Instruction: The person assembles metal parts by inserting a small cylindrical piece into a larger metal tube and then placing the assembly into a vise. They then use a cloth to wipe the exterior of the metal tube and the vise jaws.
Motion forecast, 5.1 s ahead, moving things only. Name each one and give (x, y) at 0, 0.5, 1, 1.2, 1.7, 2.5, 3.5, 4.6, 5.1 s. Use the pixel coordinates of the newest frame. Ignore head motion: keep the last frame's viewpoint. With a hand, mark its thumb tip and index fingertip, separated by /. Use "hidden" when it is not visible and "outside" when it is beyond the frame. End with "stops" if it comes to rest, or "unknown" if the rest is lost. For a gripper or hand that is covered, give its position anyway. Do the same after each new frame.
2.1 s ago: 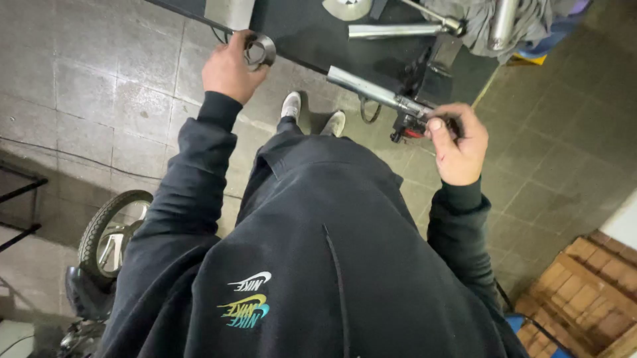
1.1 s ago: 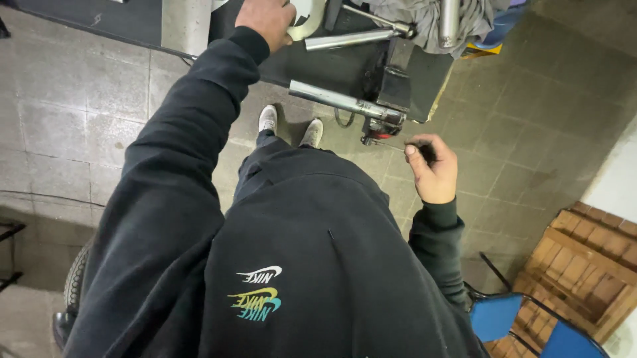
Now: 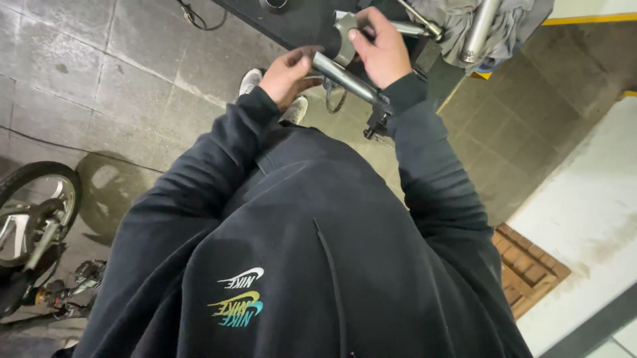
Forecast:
left hand: (306, 59)/(321, 49) (327, 64)/(327, 62) (329, 64)/(328, 61) (330, 58)/(323, 70) (334, 57)/(326, 72) (335, 61)/(317, 68) (340, 76)/(342, 47) (342, 72)/(342, 45) (344, 68)/(348, 47)
right hand: (350, 33)/(353, 27) (347, 37)/(349, 31) (350, 35)/(355, 33) (350, 34)/(352, 29) (351, 37)/(356, 34) (355, 49)/(358, 45) (357, 54)/(359, 48) (358, 53)/(360, 50) (358, 51)/(362, 43)

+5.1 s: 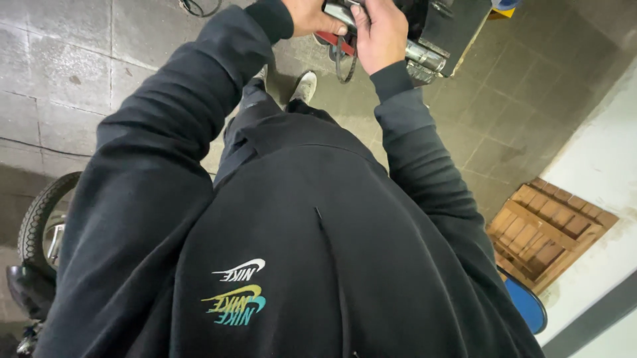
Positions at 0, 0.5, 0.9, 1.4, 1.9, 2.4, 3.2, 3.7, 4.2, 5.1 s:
curved sheet metal strip: (344, 5) (341, 5) (341, 4) (349, 5) (342, 11) (306, 27) (311, 18) (318, 19) (311, 23) (321, 31)
short shiny metal tube: outside outside outside hidden hidden hidden hidden hidden hidden (332, 5)
left hand: (343, 30)/(346, 5) (341, 32)/(342, 16) (333, 32)/outside (341, 25)/outside (337, 29)/(346, 5) (319, 7)/(323, 6) (331, 29)/(332, 15) (334, 27)/(336, 12) (330, 35)/(329, 19) (339, 44)/(339, 18)
right hand: (355, 6)/outside (341, 19)/outside (350, 11)/(350, 5) (358, 9)/(360, 3) (343, 31)/(349, 6) (328, 43)/(343, 12) (336, 40)/(343, 9) unknown

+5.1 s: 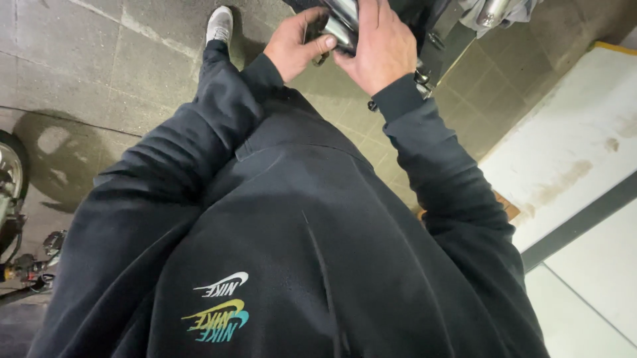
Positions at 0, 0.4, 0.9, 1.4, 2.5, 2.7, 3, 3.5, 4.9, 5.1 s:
curved sheet metal strip: (317, 26) (315, 19) (316, 17) (318, 18) (319, 8) (319, 11) (322, 5) (320, 13) (312, 9) (312, 12)
short shiny metal tube: (344, 11) (348, 10) (347, 5) (351, 10) outside outside outside (348, 3) outside outside
left hand: (334, 42)/(335, 11) (335, 32)/(339, 6) (336, 36)/(340, 0) (338, 32)/(341, 9) (338, 28)/outside (340, 26)/outside (337, 28)/(335, 1) (338, 31)/outside (334, 33)/outside (334, 39)/(340, 4)
right hand: (340, 48)/outside (338, 42)/outside (333, 37)/outside (335, 31)/(361, 0) (336, 34)/outside (339, 31)/outside (337, 27)/outside (337, 36)/outside (350, 40)/outside (342, 46)/outside

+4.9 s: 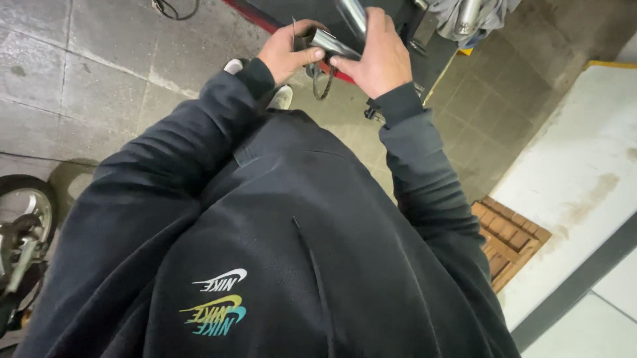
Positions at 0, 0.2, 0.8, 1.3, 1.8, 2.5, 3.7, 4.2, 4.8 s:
curved sheet metal strip: (301, 37) (302, 39) (308, 47) (307, 50) (309, 44) (311, 43) (315, 49) (313, 53) (318, 57)
short shiny metal tube: (353, 17) (338, 21) (328, 24) (328, 27) (336, 33) (336, 43) (332, 43) stops
left hand: (321, 55)/(324, 28) (322, 61)/(326, 32) (322, 66)/(317, 32) (320, 71)/(322, 26) (291, 26)/(321, 21) (325, 47)/(329, 23) (316, 49)/(328, 35) (308, 58)/(321, 38) (312, 60)/(320, 64)
right hand: (335, 59)/(369, 12) (329, 65)/(356, 20) (331, 67)/(351, 33) (332, 68)/(351, 26) (335, 61)/(353, 30) (332, 56)/(347, 40) (322, 58)/(344, 38) (332, 57)/(342, 40) (333, 56)/(345, 40)

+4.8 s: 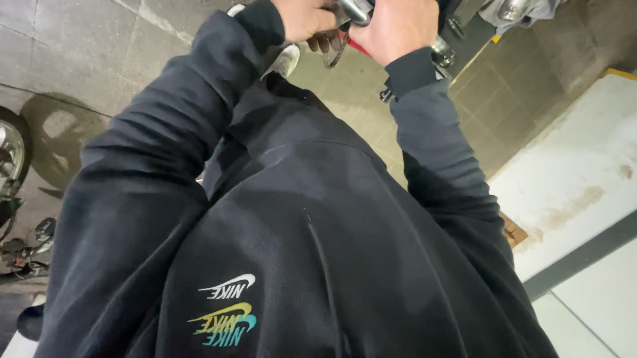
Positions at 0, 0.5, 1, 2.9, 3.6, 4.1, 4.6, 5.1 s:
curved sheet metal strip: (340, 20) (343, 19) (343, 13) (353, 15) (362, 18) (359, 23) stops
short shiny metal tube: (357, 10) (358, 9) (360, 9) (374, 17) (378, 11) (374, 8) (370, 5) (375, 12)
left hand: (333, 22)/(341, 28) (337, 19)/(334, 25) (342, 22)/(342, 22) (339, 13)/(339, 4) (361, 40)/(369, 15) (352, 47)/(364, 16) (358, 46)/(357, 8) (369, 32)/(367, 19)

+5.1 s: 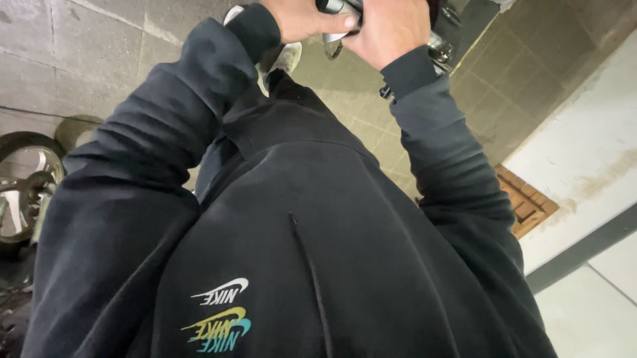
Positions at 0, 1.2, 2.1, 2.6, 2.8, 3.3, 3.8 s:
short shiny metal tube: (355, 4) (358, 12) (350, 3) outside outside (347, 3) (353, 8)
left hand: (352, 26)/(350, 12) (348, 36)/(346, 15) (350, 38)/outside (354, 35)/outside (356, 33)/outside (348, 47)/outside (349, 44)/(344, 3)
right hand: (343, 33)/(357, 1) (350, 35)/(365, 7) (350, 37)/(365, 1) (350, 37)/outside (351, 37)/outside (346, 43)/outside (343, 42)/(360, 1)

